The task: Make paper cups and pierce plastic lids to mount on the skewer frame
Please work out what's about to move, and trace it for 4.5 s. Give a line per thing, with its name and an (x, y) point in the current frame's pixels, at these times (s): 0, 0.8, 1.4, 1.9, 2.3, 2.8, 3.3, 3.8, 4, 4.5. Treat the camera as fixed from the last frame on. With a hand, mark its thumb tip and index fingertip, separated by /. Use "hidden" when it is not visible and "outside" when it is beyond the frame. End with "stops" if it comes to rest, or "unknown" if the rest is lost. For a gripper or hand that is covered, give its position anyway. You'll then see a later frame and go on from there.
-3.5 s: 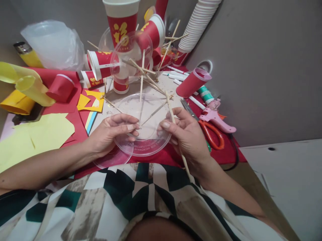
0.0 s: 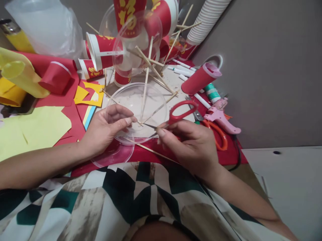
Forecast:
clear round plastic lid: (138, 114) (138, 114) (137, 116) (145, 122) (139, 128) (145, 103) (144, 112) (155, 109) (154, 105) (148, 107)
small red-handled scissors: (164, 125) (155, 124) (150, 124) (153, 128) (146, 131) (165, 100) (163, 108) (171, 114) (177, 109) (170, 113)
left hand: (138, 119)/(131, 116) (137, 123)/(133, 120) (132, 127)/(136, 126) (134, 132)/(144, 132) (136, 137)/(144, 126) (129, 136)/(143, 106) (126, 132)/(150, 107) (130, 136)/(142, 120) (130, 140)/(155, 108) (136, 131)/(158, 103)
right hand: (156, 130)/(159, 139) (152, 127)/(154, 136) (146, 128)/(145, 134) (148, 133)/(141, 132) (148, 137)/(147, 143) (151, 106)/(157, 119) (150, 112)/(157, 123) (152, 118)/(162, 131) (162, 110)/(167, 125) (147, 118)/(155, 134)

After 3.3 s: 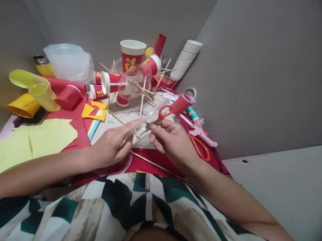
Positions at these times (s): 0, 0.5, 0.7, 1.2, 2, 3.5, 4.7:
clear round plastic lid: (144, 123) (152, 122) (151, 119) (147, 120) (153, 118) (154, 125) (151, 125)
small red-handled scissors: (156, 120) (161, 123) (164, 121) (160, 123) (162, 120) hidden (164, 121)
left hand: (129, 139)/(149, 119) (132, 143)/(144, 128) (132, 147)/(152, 121) (138, 137)/(154, 117) (140, 146)/(151, 117) (144, 159)/(157, 115) (145, 154)/(154, 118)
right hand: (148, 123)/(153, 132) (150, 126)/(157, 138) (156, 121)/(160, 134) (147, 127)/(152, 140) (155, 124)/(158, 137) (156, 124)/(159, 135) (153, 125)/(155, 135)

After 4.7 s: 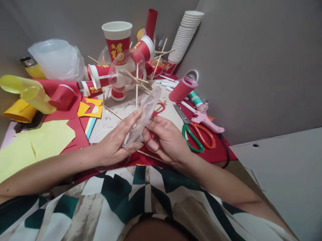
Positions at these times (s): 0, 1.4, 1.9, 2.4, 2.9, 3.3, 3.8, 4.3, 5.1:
clear round plastic lid: (142, 118) (138, 117) (136, 117) (137, 116) (136, 118) (137, 116) (135, 118) stops
small red-handled scissors: (155, 113) (149, 119) (151, 118) (151, 119) (145, 120) (147, 118) (146, 118) (145, 119) (141, 118)
left hand: (140, 149)/(144, 111) (136, 146)/(140, 112) (132, 138)/(141, 110) (130, 143)/(146, 112) (132, 139)/(145, 116) (136, 132)/(141, 118) (130, 132)/(140, 119) stops
right hand: (143, 119)/(149, 129) (140, 123)/(150, 134) (141, 121)/(148, 135) (140, 122)/(147, 131) (141, 129)/(138, 126) (141, 125)/(139, 125) (139, 125)/(144, 134) (135, 120)/(143, 129) (139, 126)/(136, 123)

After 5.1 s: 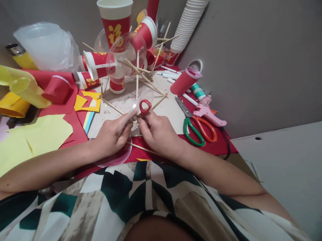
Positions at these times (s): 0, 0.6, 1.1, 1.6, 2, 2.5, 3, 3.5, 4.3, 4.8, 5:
clear round plastic lid: (133, 112) (130, 106) (124, 101) (121, 98) (120, 96) (124, 99) (125, 100) (127, 101) (131, 106) (132, 111) (134, 110)
long wooden skewer: (150, 151) (150, 151) (150, 151) (142, 146) (158, 133) (161, 130) (162, 133) (168, 142) (170, 143) (161, 145) (171, 138)
small red-handled scissors: (142, 111) (144, 109) (167, 112) (166, 117) stops
left hand: (131, 126)/(140, 112) (128, 117)/(134, 105) (129, 106)/(129, 100) (126, 105)/(126, 98) (124, 104)/(124, 96) (127, 108)/(128, 99) (128, 111)/(130, 99) (124, 115)/(129, 100) (127, 121)/(135, 105) (129, 126)/(139, 111) (127, 127)/(140, 109)
right hand: (140, 120)/(136, 117) (140, 120)/(133, 114) (171, 116)/(168, 113) (143, 148)/(146, 147) (160, 137)/(151, 134) (156, 127)/(145, 120) (155, 129)/(142, 122) (150, 128)/(140, 124) (148, 125)/(138, 120) (147, 130)/(138, 126) (151, 126)/(138, 124)

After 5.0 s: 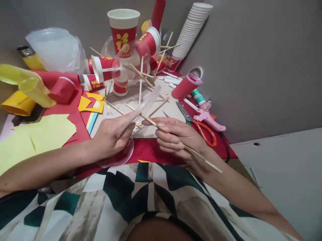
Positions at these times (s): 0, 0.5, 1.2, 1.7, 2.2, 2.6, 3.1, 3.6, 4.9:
clear round plastic lid: (138, 112) (139, 115) (133, 112) (136, 115) (136, 116) (139, 119) (148, 120) (143, 119) (135, 118)
long wooden skewer: (175, 139) (162, 140) (170, 139) (154, 136) (155, 139) (158, 147) (154, 132) (142, 129) (139, 126)
left hand: (131, 128)/(144, 111) (128, 129)/(143, 112) (130, 125)/(141, 111) (129, 128)/(142, 114) (128, 127)/(140, 113) (130, 130)/(142, 116) (129, 135)/(144, 122) (127, 131)/(141, 124) (135, 132)/(142, 116)
right hand: (154, 128)/(142, 126) (154, 139)/(147, 138) (156, 132)/(151, 136) (149, 135)/(145, 141) (146, 135)/(134, 131) (140, 129)/(137, 123) (149, 123)/(142, 123) (145, 128)/(145, 133) (141, 126)/(142, 133)

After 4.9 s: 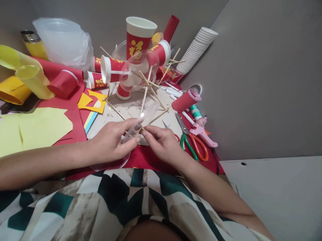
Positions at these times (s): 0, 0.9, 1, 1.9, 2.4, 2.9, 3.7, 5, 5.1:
clear round plastic lid: (139, 124) (145, 124) (150, 128) (143, 126) (149, 124) (141, 123) (145, 117) (145, 124) (145, 127)
long wooden skewer: (145, 134) (147, 132) (152, 134) (157, 144) (174, 153) (156, 144) (162, 141) (159, 140) (154, 138)
left hand: (137, 139)/(147, 123) (132, 140)/(149, 119) (139, 146)/(153, 115) (131, 133)/(145, 123) (137, 138)/(150, 118) (133, 133)/(146, 119) (133, 137)/(153, 117) (129, 137)/(150, 119) (129, 138)/(147, 121)
right hand: (143, 133)/(142, 139) (146, 134)/(143, 137) (148, 130)/(144, 136) (143, 134)/(142, 142) (156, 136)/(155, 145) (144, 136)/(146, 145) (149, 129)/(146, 139) (148, 132)/(147, 142) (146, 135)/(147, 143)

